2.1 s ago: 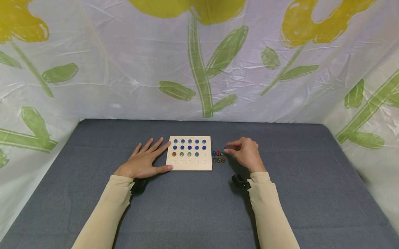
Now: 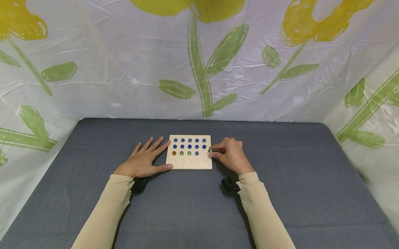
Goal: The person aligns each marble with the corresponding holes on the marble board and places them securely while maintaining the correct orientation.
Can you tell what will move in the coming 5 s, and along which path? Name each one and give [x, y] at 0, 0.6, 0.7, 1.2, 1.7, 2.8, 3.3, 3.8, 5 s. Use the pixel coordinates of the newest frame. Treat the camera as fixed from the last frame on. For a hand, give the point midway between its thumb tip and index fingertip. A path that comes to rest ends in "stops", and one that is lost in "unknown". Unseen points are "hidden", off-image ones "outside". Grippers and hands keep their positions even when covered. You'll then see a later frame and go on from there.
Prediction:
right hand: [205, 152] [201, 153] [200, 153] [200, 153] [202, 153] [218, 153] [219, 158] stops

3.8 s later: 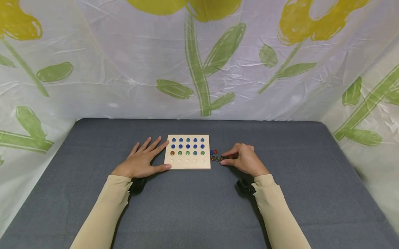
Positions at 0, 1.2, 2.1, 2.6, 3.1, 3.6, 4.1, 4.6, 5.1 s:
red-orange glass marble: [222, 158] [220, 156] [205, 157] [186, 158] [176, 158] [173, 159] stops
right hand: [218, 160] [216, 158] [200, 158] [181, 158] [171, 159] [168, 160] [167, 159] [176, 157] [202, 153]

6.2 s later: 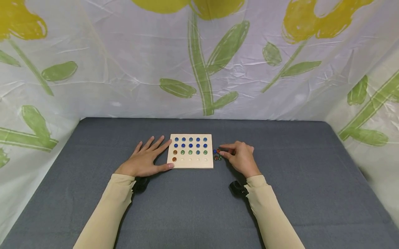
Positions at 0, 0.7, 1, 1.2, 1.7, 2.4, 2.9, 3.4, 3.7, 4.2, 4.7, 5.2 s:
red glass marble: [219, 151] [219, 151] [219, 150] [219, 149] [212, 149] [203, 152] [188, 153] [185, 158] [184, 159] stops
right hand: [215, 150] [214, 151] [214, 150] [213, 149] [207, 150] [197, 153] [183, 155] [180, 159] [179, 159] [178, 159] [184, 154] [194, 150]

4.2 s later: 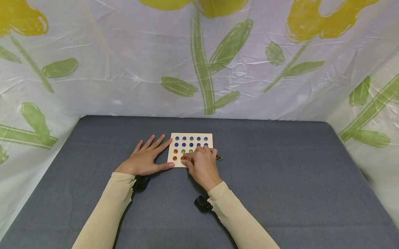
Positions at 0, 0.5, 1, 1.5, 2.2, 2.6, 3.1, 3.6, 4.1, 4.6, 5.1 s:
green glass marble: [221, 158] [221, 158] [221, 158] [221, 158] [221, 156] [221, 156] [219, 153] [212, 155] [202, 158] [193, 154] [191, 157]
right hand: [179, 158] [184, 154] [195, 149] [217, 150] [216, 157] [216, 157] [214, 154] [207, 156] [198, 159] [188, 155] [187, 158]

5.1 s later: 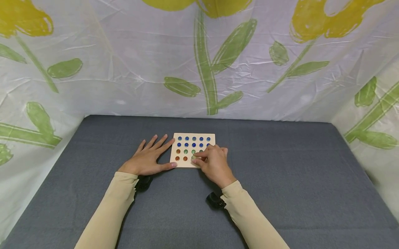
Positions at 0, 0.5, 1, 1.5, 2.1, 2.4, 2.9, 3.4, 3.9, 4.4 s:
blue glass marble: [218, 152] [218, 152] [218, 152] [218, 152] [218, 152] [219, 151] [219, 150] [213, 149] [202, 156] [201, 158]
right hand: [189, 158] [189, 159] [193, 156] [212, 148] [217, 150] [214, 151] [214, 151] [208, 150] [197, 157] [196, 159]

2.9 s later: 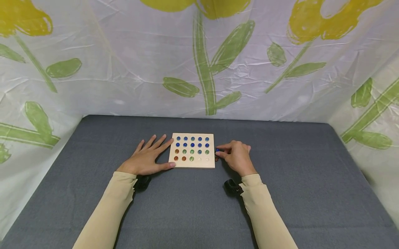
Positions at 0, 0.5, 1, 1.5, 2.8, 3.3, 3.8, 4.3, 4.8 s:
blue glass marble: [218, 150] [212, 149] [201, 156] stops
clear marble with brownish swirl: [217, 158] [217, 158] [217, 158] [217, 158] [217, 158] [217, 157] [217, 147] [214, 146] [211, 153]
right hand: [212, 150] [207, 150] [196, 157] [195, 159] [215, 156] [212, 157] [212, 149] [208, 148] [205, 155]

